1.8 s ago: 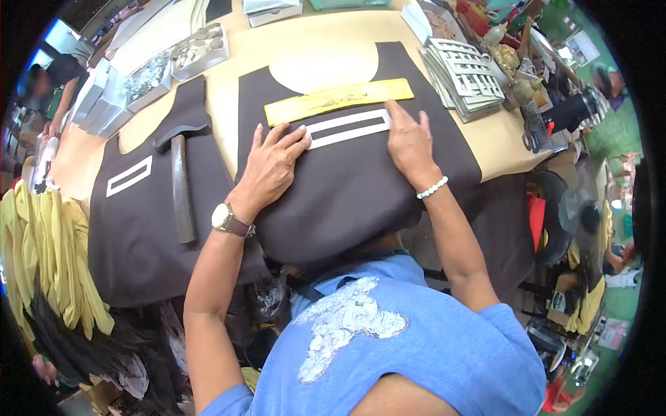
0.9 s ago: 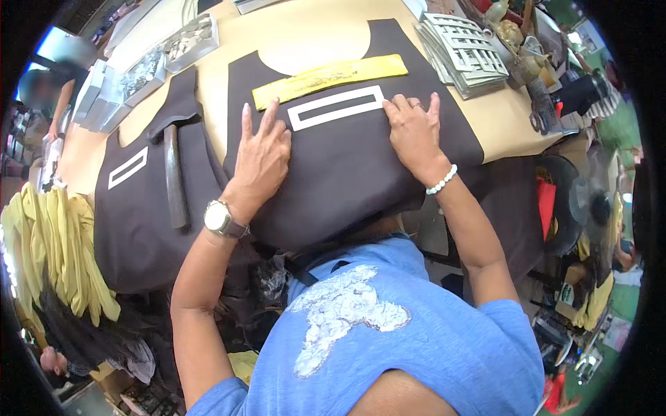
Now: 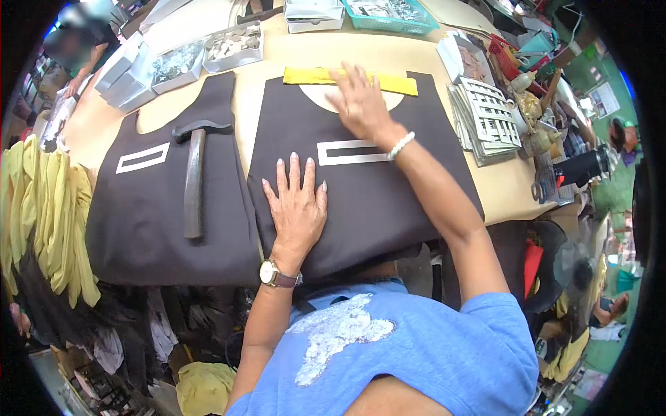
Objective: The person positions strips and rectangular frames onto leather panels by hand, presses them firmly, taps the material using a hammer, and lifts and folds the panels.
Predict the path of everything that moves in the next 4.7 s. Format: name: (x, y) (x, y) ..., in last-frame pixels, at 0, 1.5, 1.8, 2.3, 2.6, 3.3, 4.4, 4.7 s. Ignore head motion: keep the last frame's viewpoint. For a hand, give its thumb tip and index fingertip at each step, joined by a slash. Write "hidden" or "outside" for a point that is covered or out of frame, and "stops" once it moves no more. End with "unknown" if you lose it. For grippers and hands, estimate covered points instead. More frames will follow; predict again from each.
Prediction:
hammer: (195, 174) hidden hidden hidden hidden hidden (227, 127) (224, 127)
dark brown leather panel: (359, 192) hidden (125, 277) (177, 224) (177, 216) (178, 213) (180, 210) (179, 206)
white rectangular frame: (354, 153) hidden (20, 177) (124, 152) (133, 144) (141, 155) stops

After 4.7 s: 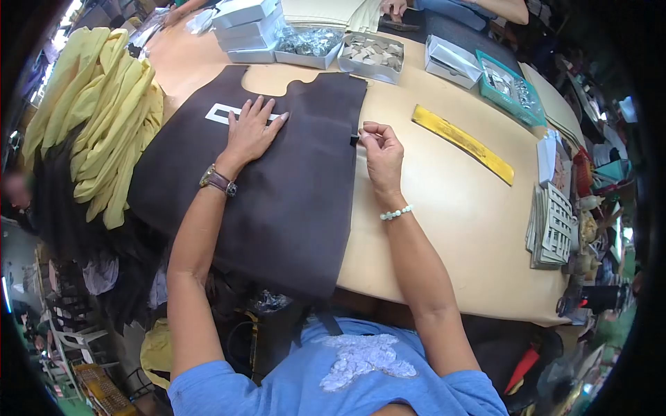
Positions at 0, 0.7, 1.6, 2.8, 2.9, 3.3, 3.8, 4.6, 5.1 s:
hammer: (356, 138) (391, 164) (333, 136) (281, 161) stops
dark brown leather panel: hidden hidden hidden (499, 368) (498, 366) (497, 365) (494, 365) (551, 268) (472, 260)
left hand: (283, 120)/(270, 102) (290, 122)/(271, 100) (287, 120)/(273, 101) (225, 109)/(223, 89) (223, 107)/(227, 85) (407, 239)/(405, 195) (433, 277)/(441, 247) (445, 266)/(440, 229) (370, 272)/(364, 235)
right hand: (362, 134)/(362, 128) (445, 134)/(441, 126) (396, 112)/(393, 106) (494, 329)/(509, 331) (501, 325)/(513, 326) (501, 326)/(508, 323) (510, 337)/(505, 336) (514, 261)/(533, 226) (476, 271)/(504, 253)

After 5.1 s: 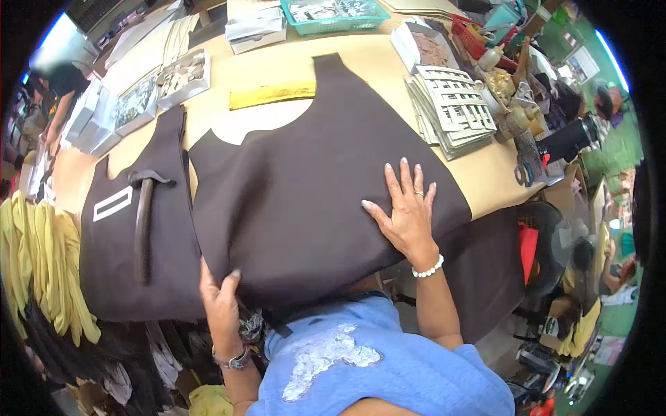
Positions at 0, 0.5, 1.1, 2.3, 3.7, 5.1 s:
yellow guide strip: (275, 94) (275, 94) (275, 94) (282, 197) (308, 156) (301, 138)
left hand: (236, 271)/(216, 242) (327, 242)/(309, 201) (337, 250)/(314, 208) (271, 223)/(229, 199) (265, 184)/(228, 155) (255, 189)/(243, 168)
right hand: (366, 204)/(392, 166) (387, 216)/(418, 183) (368, 181)/(393, 148) (331, 168)/(343, 146) (384, 142)/(403, 117) (396, 142)/(398, 129)

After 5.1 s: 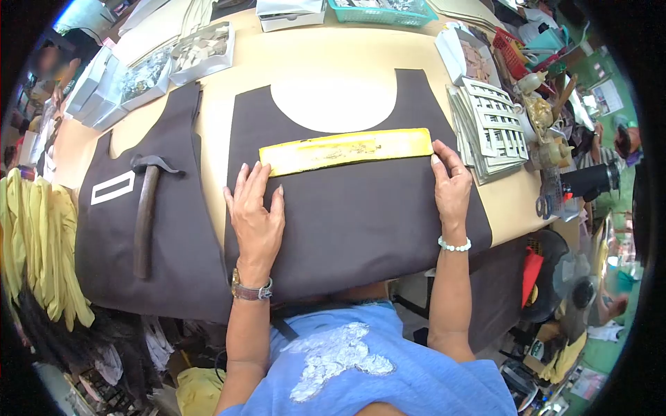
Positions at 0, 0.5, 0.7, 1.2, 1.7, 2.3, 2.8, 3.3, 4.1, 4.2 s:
right hand: (434, 159)/(437, 144) (432, 159)/(435, 145) (432, 159)/(435, 145) (431, 160)/(432, 147) (425, 162)/(429, 147) stops

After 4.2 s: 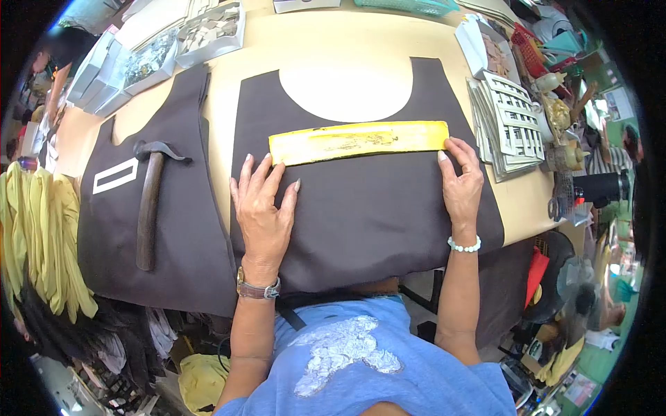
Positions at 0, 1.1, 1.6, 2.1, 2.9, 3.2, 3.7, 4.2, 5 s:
yellow guide strip: (359, 139) (365, 140) (360, 140) (354, 141) (377, 141) (386, 138) (381, 139) (359, 140) (356, 141)
white rectangular frame: hidden hidden hidden hidden hidden hidden (512, 88) (454, 103) (371, 171)
left hand: (292, 186)/(280, 164) (292, 186)/(282, 163) (291, 186)/(281, 165) (310, 175)/(307, 152) (328, 152)/(334, 143) (316, 138)/(316, 122) (312, 139)/(311, 121) (295, 131)/(298, 108) (311, 174)/(307, 107)
right hand: (442, 156)/(448, 142) (441, 158)/(448, 143) (441, 157)/(447, 142) (430, 153)/(439, 137) (515, 130)/(517, 123) (497, 114)/(509, 110) (522, 116)/(526, 98) (507, 132)/(514, 113) (422, 164)/(432, 140)

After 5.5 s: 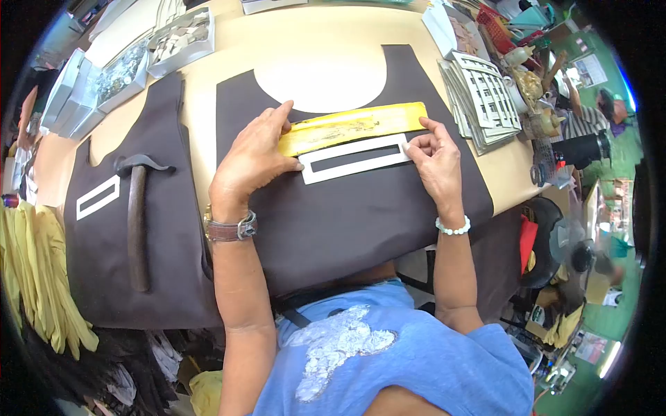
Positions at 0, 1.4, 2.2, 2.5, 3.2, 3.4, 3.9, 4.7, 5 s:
yellow guide strip: (351, 126) (354, 133) (354, 133) (354, 133) (352, 125) (332, 101) (315, 48) hidden hidden
dark brown leather panel: (359, 194) (359, 194) (359, 194) (359, 194) (359, 194) (359, 194) (352, 185) outside hidden
left hand: (296, 166)/(291, 101) (298, 185)/(309, 166) (289, 198)/(306, 168) (284, 201)/(308, 167) (274, 202)/(264, 173) (273, 198)/(240, 173) (273, 201)/(239, 180) unknown
right hand: (408, 144)/(420, 121) (394, 154)/(387, 133) (423, 148)/(419, 121) (334, 196)/(331, 164) (416, 144)/(417, 117) (342, 111)/(336, 89) (439, 133)/(459, 122) unknown

